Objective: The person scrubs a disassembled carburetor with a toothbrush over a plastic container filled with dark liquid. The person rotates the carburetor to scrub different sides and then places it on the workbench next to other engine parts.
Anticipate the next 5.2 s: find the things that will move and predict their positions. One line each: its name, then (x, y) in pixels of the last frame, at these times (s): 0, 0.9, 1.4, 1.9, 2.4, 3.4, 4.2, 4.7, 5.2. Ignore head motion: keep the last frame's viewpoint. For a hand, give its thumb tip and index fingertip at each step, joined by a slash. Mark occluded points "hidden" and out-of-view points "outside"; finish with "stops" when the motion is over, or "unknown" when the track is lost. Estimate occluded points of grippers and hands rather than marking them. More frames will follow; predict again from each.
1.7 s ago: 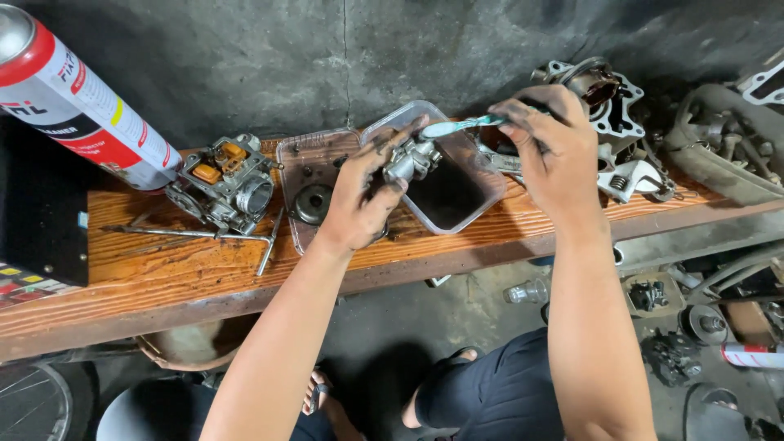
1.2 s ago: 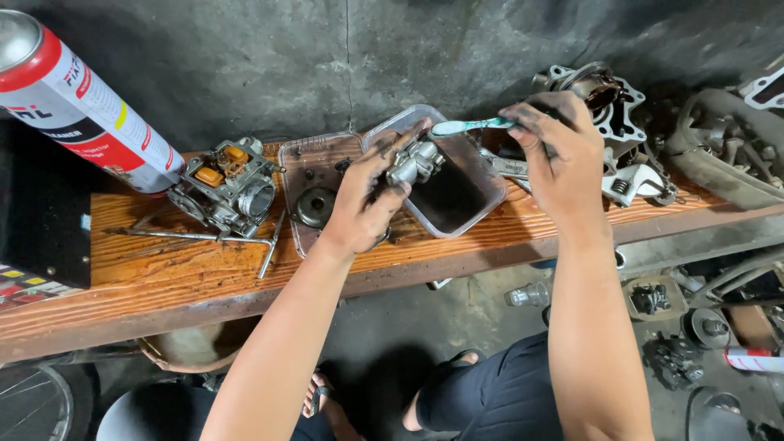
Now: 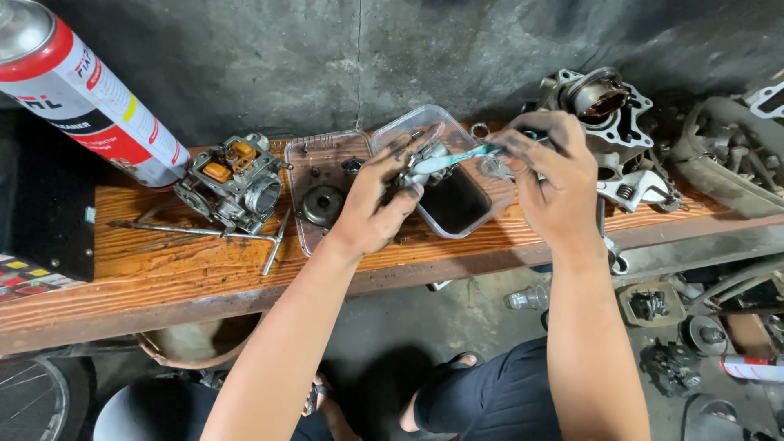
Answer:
teal and white toothbrush: (479, 151) (489, 147) (491, 158) (488, 160) (503, 159) (492, 157) (505, 162) (506, 162) (496, 165)
left hand: (421, 192)/(436, 143) (409, 189)/(436, 132) (415, 179)/(433, 125) (427, 181)/(439, 133) (432, 177)/(415, 162) (437, 163)/(426, 144) (433, 174)/(428, 154) stops
right hand: (504, 149)/(492, 137) (509, 145)/(499, 135) (518, 159)/(507, 151) (509, 160)/(504, 151) (526, 165)/(516, 156) (503, 170)/(502, 154) (524, 170)/(519, 159) (523, 172)/(518, 160) (510, 182)/(509, 170)

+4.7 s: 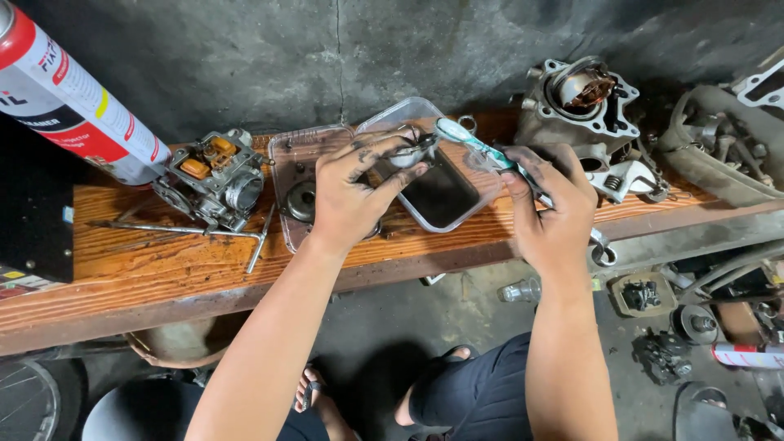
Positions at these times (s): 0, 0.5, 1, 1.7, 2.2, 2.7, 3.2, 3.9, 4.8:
teal and white toothbrush: (491, 153) (482, 157) (463, 155) (442, 175) (439, 164) (440, 157) (468, 163) (443, 154) (450, 174)
silver carburetor float bowl: (412, 148) (412, 147) (409, 146) (396, 148) (400, 146) (392, 137) (401, 140) (407, 147) (403, 158)
left hand: (420, 162)/(413, 147) (420, 162)/(410, 143) (413, 162)/(405, 140) (412, 155)/(405, 132) (413, 154)/(404, 132) (406, 147)/(386, 122) (411, 150)/(395, 124) (416, 156)/(402, 129) (415, 160)/(403, 147)
right hand: (508, 164)/(504, 151) (495, 173)/(495, 162) (472, 186)/(473, 173) (450, 201)/(447, 188) (448, 188)/(448, 177) (447, 167)/(446, 162) (480, 195)/(482, 175) (451, 179)/(453, 171) (454, 197)/(457, 190)

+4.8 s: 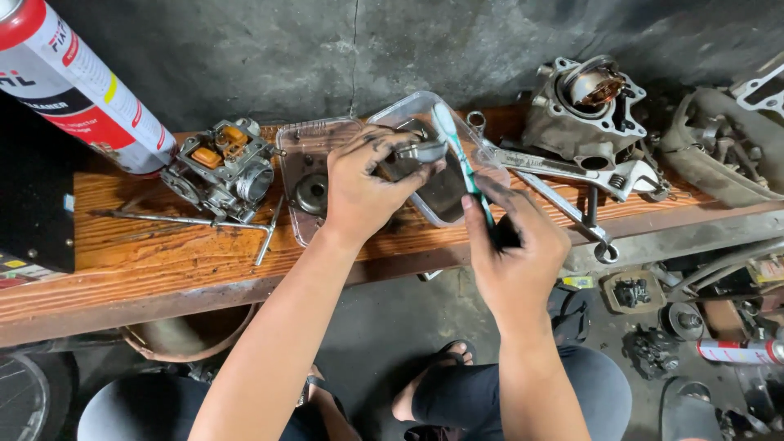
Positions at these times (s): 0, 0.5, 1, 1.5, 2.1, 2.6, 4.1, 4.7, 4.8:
teal and white toothbrush: (467, 170) (476, 164) (478, 163) (485, 171) (457, 163) (489, 159) (472, 145) (486, 159) (465, 175)
silver carburetor float bowl: (418, 153) (418, 151) (424, 150) (422, 151) (406, 126) (419, 126) (430, 137) (426, 137) (422, 136)
left hand: (430, 156)/(419, 143) (431, 158)/(416, 143) (431, 162)/(414, 146) (427, 162)/(414, 145) (413, 138)/(392, 108) (424, 143)/(405, 120) (427, 146)/(423, 127) stops
right hand: (470, 193)/(474, 186) (479, 188)/(482, 182) (482, 191)/(486, 184) (488, 200)/(491, 193) (463, 176)/(464, 167) (501, 183)/(500, 172) (479, 167)/(479, 161) (491, 183)/(493, 177) (474, 198)/(476, 192)

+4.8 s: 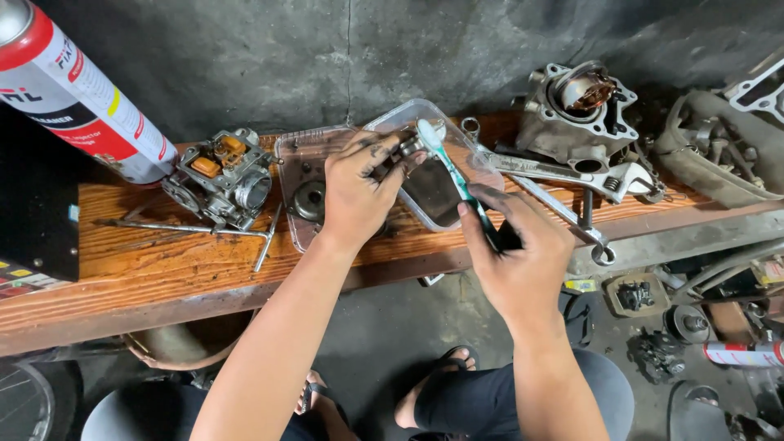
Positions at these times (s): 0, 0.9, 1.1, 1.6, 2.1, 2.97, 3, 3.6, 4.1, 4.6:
teal and white toothbrush: (457, 179) (485, 156) (475, 167) (480, 147) (488, 143) (499, 131) (502, 132) (500, 133) (455, 158) (482, 166)
silver carburetor float bowl: (415, 142) (413, 133) stops
left hand: (420, 152)/(416, 135) (402, 157)/(394, 125) (402, 154)/(399, 124) (408, 150)/(402, 110) (408, 147)/(400, 111) (404, 150)/(400, 111) (403, 149)/(399, 108) (406, 151)/(400, 113) (408, 154)/(391, 88) (411, 155)/(385, 139)
right hand: (466, 202)/(468, 196) (485, 188)/(485, 173) (488, 181)/(488, 169) (499, 147)/(492, 141) (510, 143)/(499, 138) (511, 136)/(504, 130) (516, 136)/(507, 130) (512, 141)/(507, 133) (467, 173)/(465, 170) (496, 193)/(493, 173)

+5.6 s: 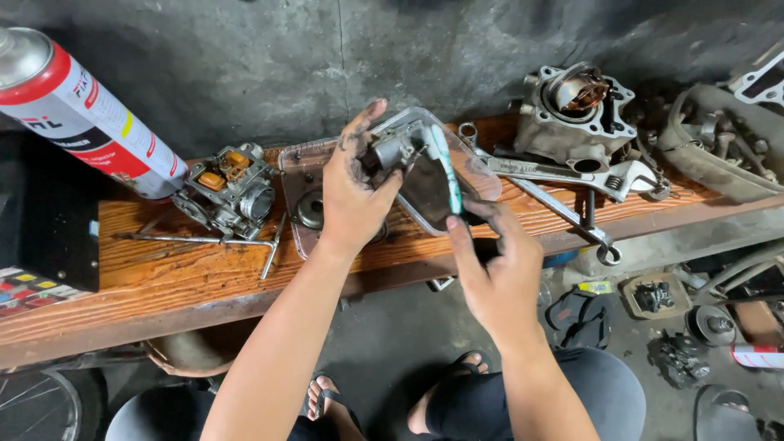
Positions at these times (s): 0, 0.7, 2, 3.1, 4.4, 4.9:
teal and white toothbrush: (453, 186) (441, 180) (450, 139) (469, 153) (451, 154) (441, 154)
left hand: (399, 162)/(374, 96) (385, 161)/(368, 104) (398, 163)/(381, 104) (414, 162)/(389, 116) (412, 163)/(395, 119) (411, 160)/(389, 114)
right hand: (453, 220)/(461, 205) (446, 206)/(452, 197) (455, 162)/(457, 151) (480, 180)/(481, 166) (464, 174)/(463, 164) (454, 177)/(454, 169)

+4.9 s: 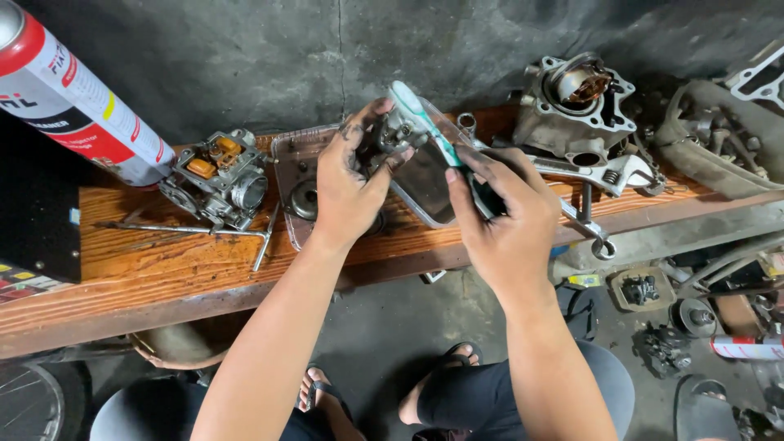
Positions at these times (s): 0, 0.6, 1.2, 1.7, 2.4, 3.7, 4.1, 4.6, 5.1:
teal and white toothbrush: (442, 143) (462, 158) (452, 162) (438, 156) (452, 139) (450, 164) (455, 188) (444, 145) (517, 167)
silver carburetor float bowl: (399, 129) (402, 126) (398, 131) (396, 127) (404, 131) (398, 126) (378, 115) (389, 122) (425, 129)
left hand: (409, 149)/(388, 102) (408, 146)/(387, 98) (408, 147)/(389, 100) (402, 147)/(375, 95) (409, 143)/(384, 91) (403, 141)/(376, 88) (388, 130)/(365, 89) (395, 135)/(372, 92) (431, 147)/(434, 96)
right hand: (455, 167)/(455, 160) (473, 179)/(475, 172) (460, 181)/(461, 173) (443, 173)/(445, 174) (460, 163)/(463, 154) (452, 179)/(459, 176) (461, 211)/(467, 200) (452, 169)/(458, 163) (523, 196)/(527, 186)

